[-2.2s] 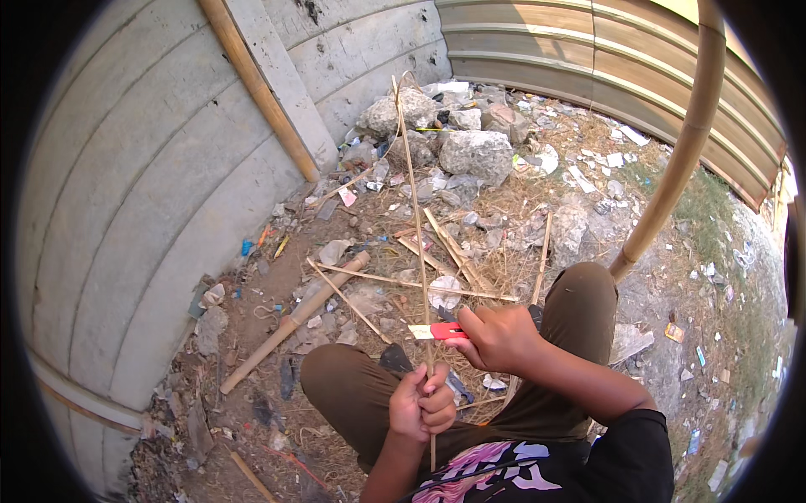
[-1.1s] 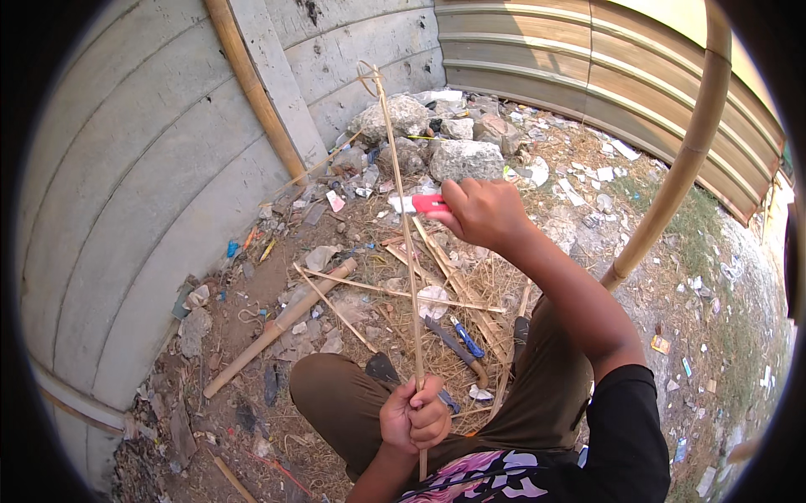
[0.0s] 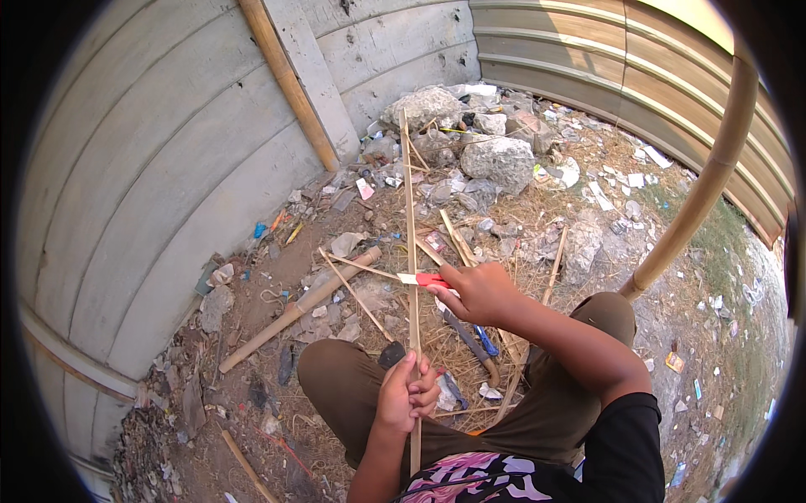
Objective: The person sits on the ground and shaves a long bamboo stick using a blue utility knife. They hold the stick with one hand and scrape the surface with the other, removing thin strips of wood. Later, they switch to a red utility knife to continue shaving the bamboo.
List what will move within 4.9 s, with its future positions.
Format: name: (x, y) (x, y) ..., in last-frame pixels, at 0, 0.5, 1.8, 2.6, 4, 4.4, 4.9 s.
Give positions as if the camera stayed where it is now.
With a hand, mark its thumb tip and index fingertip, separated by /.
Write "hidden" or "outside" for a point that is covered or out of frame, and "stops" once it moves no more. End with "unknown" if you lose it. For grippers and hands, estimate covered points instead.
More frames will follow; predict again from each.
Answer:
long bamboo strip: (413, 299) (407, 301) (451, 279) (424, 285) (477, 267) (475, 266) (474, 277)
red utility knife: (435, 280) (430, 325) (472, 172) (443, 234) (485, 180) (485, 172) (481, 181)
left hand: (409, 353)/(421, 371) (406, 352)/(419, 374) (440, 354)/(449, 377) (417, 356)/(429, 371) (474, 334)/(482, 349) (474, 328)/(483, 350) (474, 325)/(483, 344)
right hand: (435, 290)/(454, 284) (434, 335)/(458, 318) (467, 179)/(491, 185) (441, 244)/(457, 249) (489, 186)/(501, 204) (481, 178)/(501, 185) (483, 189)/(498, 204)

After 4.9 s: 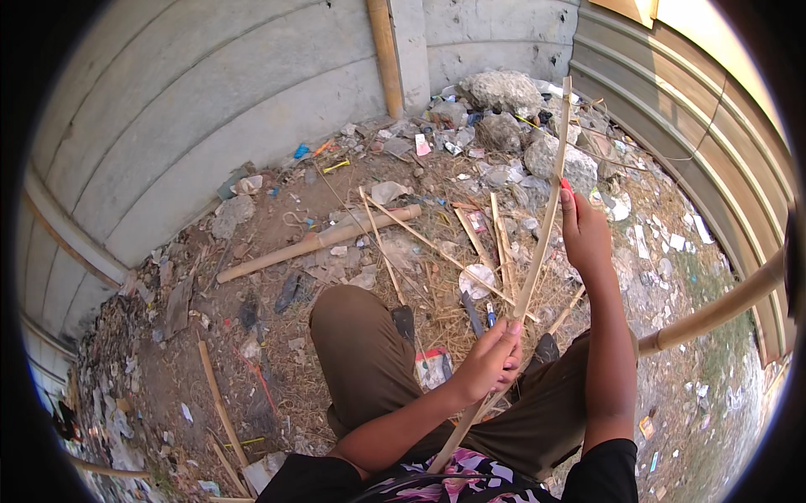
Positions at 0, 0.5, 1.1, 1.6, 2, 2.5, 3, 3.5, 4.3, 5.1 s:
long bamboo strip: (531, 277) (532, 277) (537, 278) (542, 276) (543, 264) (538, 259) (567, 267) (567, 290) (564, 288) (575, 300)
red utility knife: (565, 186) (566, 188) (575, 189) (580, 189) (588, 182) (580, 170) (627, 144) (626, 162) (628, 179) (660, 179)
left hand: (515, 324)/(514, 346) (514, 323)/(516, 346) (519, 326)/(520, 350) (515, 327)/(517, 351) (509, 331)/(512, 359) (508, 330)/(512, 359) (522, 340)/(522, 369) (532, 336)/(532, 369) (536, 331)/(532, 363) (550, 341)/(541, 369)
right hand: (566, 195)/(571, 214) (566, 196)/(571, 220) (575, 197)/(576, 220) (581, 200)/(582, 209) (586, 191)/(595, 198) (588, 170)/(600, 177) (635, 131)/(619, 157) (626, 165)/(628, 170) (622, 162)/(612, 173) (648, 165)/(644, 177)

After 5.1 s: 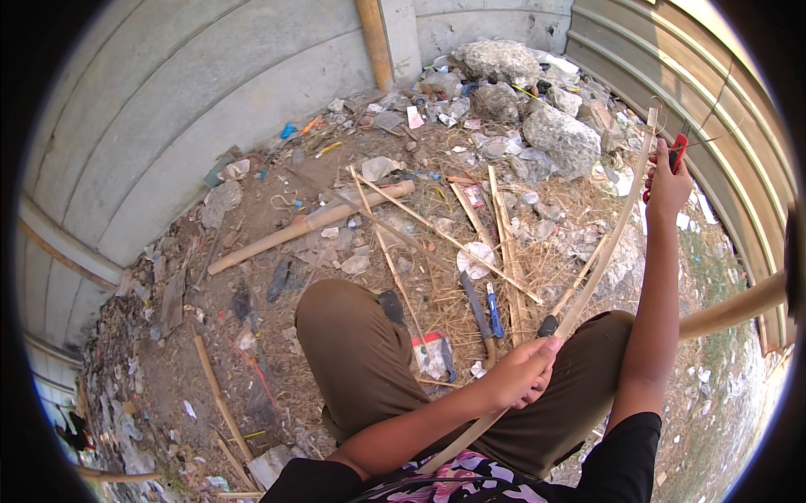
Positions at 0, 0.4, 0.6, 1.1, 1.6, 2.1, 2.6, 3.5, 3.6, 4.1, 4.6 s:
long bamboo strip: (584, 292) (601, 300) (587, 293) (539, 271) (502, 253) (519, 254) (513, 248) (493, 251) (484, 251) (410, 251) (401, 240)
red utility knife: (674, 158) (701, 168) (679, 165) (618, 166) (530, 261) (533, 305) (533, 302) (572, 208) (543, 215) (466, 314) (466, 314)
left hand: (556, 337)/(546, 367) (565, 337)/(556, 366) (556, 335)/(546, 364) (517, 314)/(519, 334) (493, 300)/(498, 313) (497, 324)/(499, 345) (493, 322)/(496, 347) (484, 316)/(485, 331) (478, 308)/(479, 326) (418, 286)/(408, 255) (392, 286)/(388, 257)
right hand: (661, 142)/(656, 154) (687, 153)/(683, 161) (668, 148)/(666, 158) (617, 146)/(607, 162) (531, 272)/(535, 261) (531, 315)/(542, 294) (533, 319)/(545, 293) (576, 214)/(553, 228) (544, 213)/(531, 231) (510, 324)/(515, 323) (479, 348)/(490, 343)

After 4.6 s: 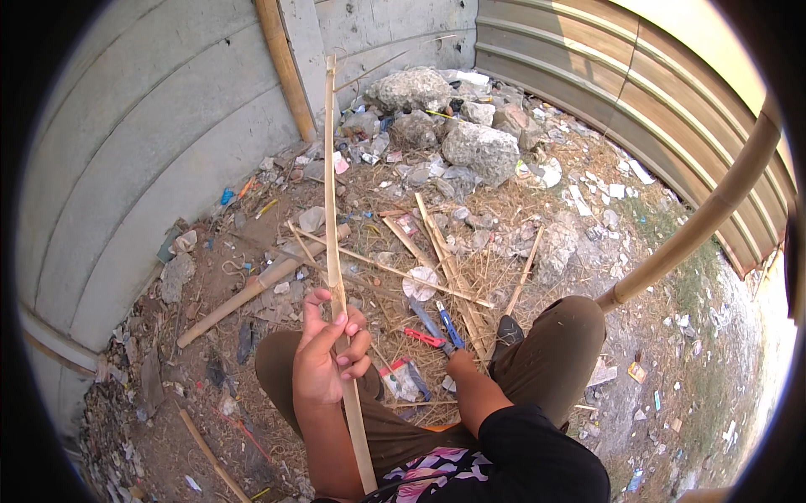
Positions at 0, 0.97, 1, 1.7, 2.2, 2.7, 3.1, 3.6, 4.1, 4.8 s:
long bamboo strip: (335, 277) (331, 202) (334, 202) (359, 200) (355, 195) (360, 189) (356, 185) (343, 188) (333, 190) (326, 194)
large knife with wooden handle: (437, 334) (423, 327) (422, 327) (433, 351) (440, 338) (429, 298) (422, 304) (417, 307) (417, 301) (411, 311)
left hand: (335, 316)/(328, 293) (334, 209)/(336, 212) (336, 208)/(337, 212) (375, 210)/(368, 208) (384, 179)/(378, 195) (357, 161)/(367, 190) (356, 157)/(361, 188) (338, 158)/(347, 185) (327, 160)/(338, 186) (319, 162)/(332, 186)
right hand: (448, 363)/(458, 356) (426, 380)/(440, 378) (427, 381)/(441, 378) (458, 330)/(461, 336) (432, 357)/(437, 365) (420, 350)/(424, 363) (413, 353)/(420, 361) (414, 354)/(420, 363) (413, 348)/(418, 357) (420, 358)/(426, 366)

